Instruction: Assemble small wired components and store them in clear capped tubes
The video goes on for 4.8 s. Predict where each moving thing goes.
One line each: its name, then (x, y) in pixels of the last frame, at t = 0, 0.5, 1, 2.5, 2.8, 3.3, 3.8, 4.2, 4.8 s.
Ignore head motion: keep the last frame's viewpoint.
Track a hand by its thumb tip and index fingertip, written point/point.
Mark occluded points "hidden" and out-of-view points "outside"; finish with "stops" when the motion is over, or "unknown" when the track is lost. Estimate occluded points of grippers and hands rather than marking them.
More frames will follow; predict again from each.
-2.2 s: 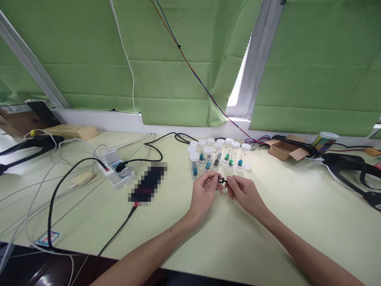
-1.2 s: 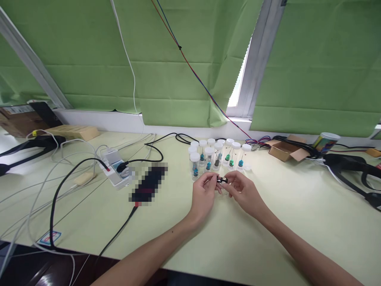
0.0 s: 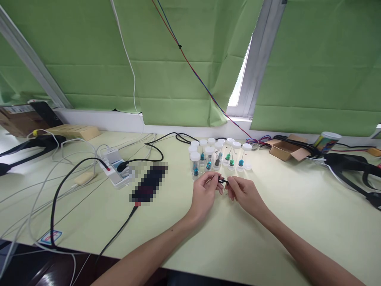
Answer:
right hand: (229, 177)/(231, 194) (226, 181)/(228, 187) (225, 183)/(226, 178) stops

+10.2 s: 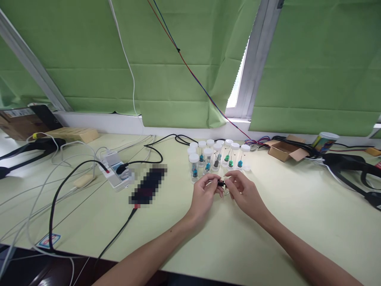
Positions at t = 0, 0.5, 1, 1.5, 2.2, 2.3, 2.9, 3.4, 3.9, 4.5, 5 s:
left hand: (220, 179)/(221, 180) (222, 180)/(223, 182) (219, 179)/(220, 181) (219, 179)/(220, 180) (220, 179)/(222, 180) (220, 179)/(222, 180) (221, 179)/(222, 180) (222, 180)/(223, 182) (225, 182)/(225, 183) (222, 184)/(225, 186) (219, 193)/(227, 196)
right hand: (227, 181)/(226, 179) (228, 180)/(226, 182) (225, 183)/(224, 179) (225, 182)/(225, 179) (225, 183)/(223, 180) (225, 182)/(223, 180) (225, 183)/(224, 179) (225, 182)/(225, 180) (227, 181)/(225, 182) (231, 177)/(230, 181) (233, 185)/(232, 184)

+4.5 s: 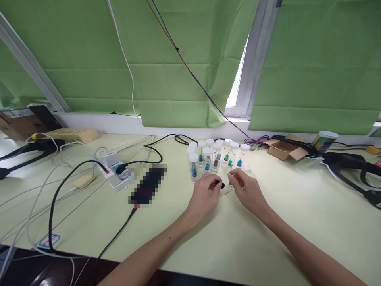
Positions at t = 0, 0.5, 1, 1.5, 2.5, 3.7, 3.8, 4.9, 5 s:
clear plastic tube: (246, 167) (246, 167) (246, 167) (246, 167) (253, 167) (204, 180) (204, 179) (209, 180) (210, 180)
left hand: (221, 183)/(224, 185) (219, 192)/(226, 195) (222, 191)/(227, 193) (214, 187)/(220, 184) (213, 176)/(215, 180) (215, 179)/(213, 178) (215, 179)/(212, 178) (218, 182)/(216, 179) (218, 182)/(216, 180)
right hand: (230, 176)/(230, 180) (232, 184)/(232, 184) (237, 173)/(237, 172) (249, 166)/(258, 154) (249, 170)/(256, 164) (225, 178)/(224, 174) (224, 178)/(222, 178) (223, 182)/(221, 185) (223, 182)/(223, 186)

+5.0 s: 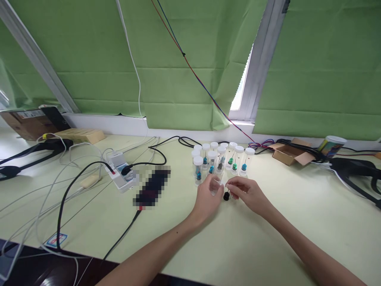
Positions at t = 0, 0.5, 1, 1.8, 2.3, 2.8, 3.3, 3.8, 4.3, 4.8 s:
small black component with thin wire: (226, 195) (229, 191) (242, 176) (231, 186) (226, 189) (225, 191) (224, 192) (223, 190) (222, 192) (221, 193)
clear plastic tube: (217, 184) (218, 182) (223, 185) (222, 189) stops
left hand: (223, 186)/(222, 183) (223, 185)/(221, 181) (219, 192)/(224, 186) (221, 194)/(226, 187) stops
right hand: (229, 186)/(228, 190) (237, 179)/(238, 187) (262, 164)/(261, 171) (248, 172)/(248, 181) (243, 178)/(245, 186) (240, 180)/(243, 186) (239, 181)/(242, 188) (244, 175)/(246, 186) (243, 176)/(237, 182) (242, 178)/(229, 180)

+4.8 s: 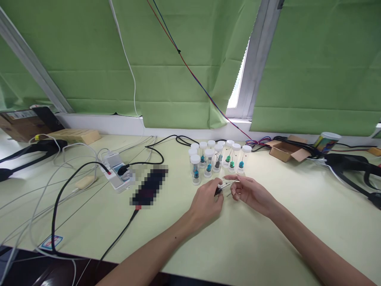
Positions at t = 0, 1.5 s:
right hand: (238, 176)/(226, 178) (233, 184)/(226, 186)

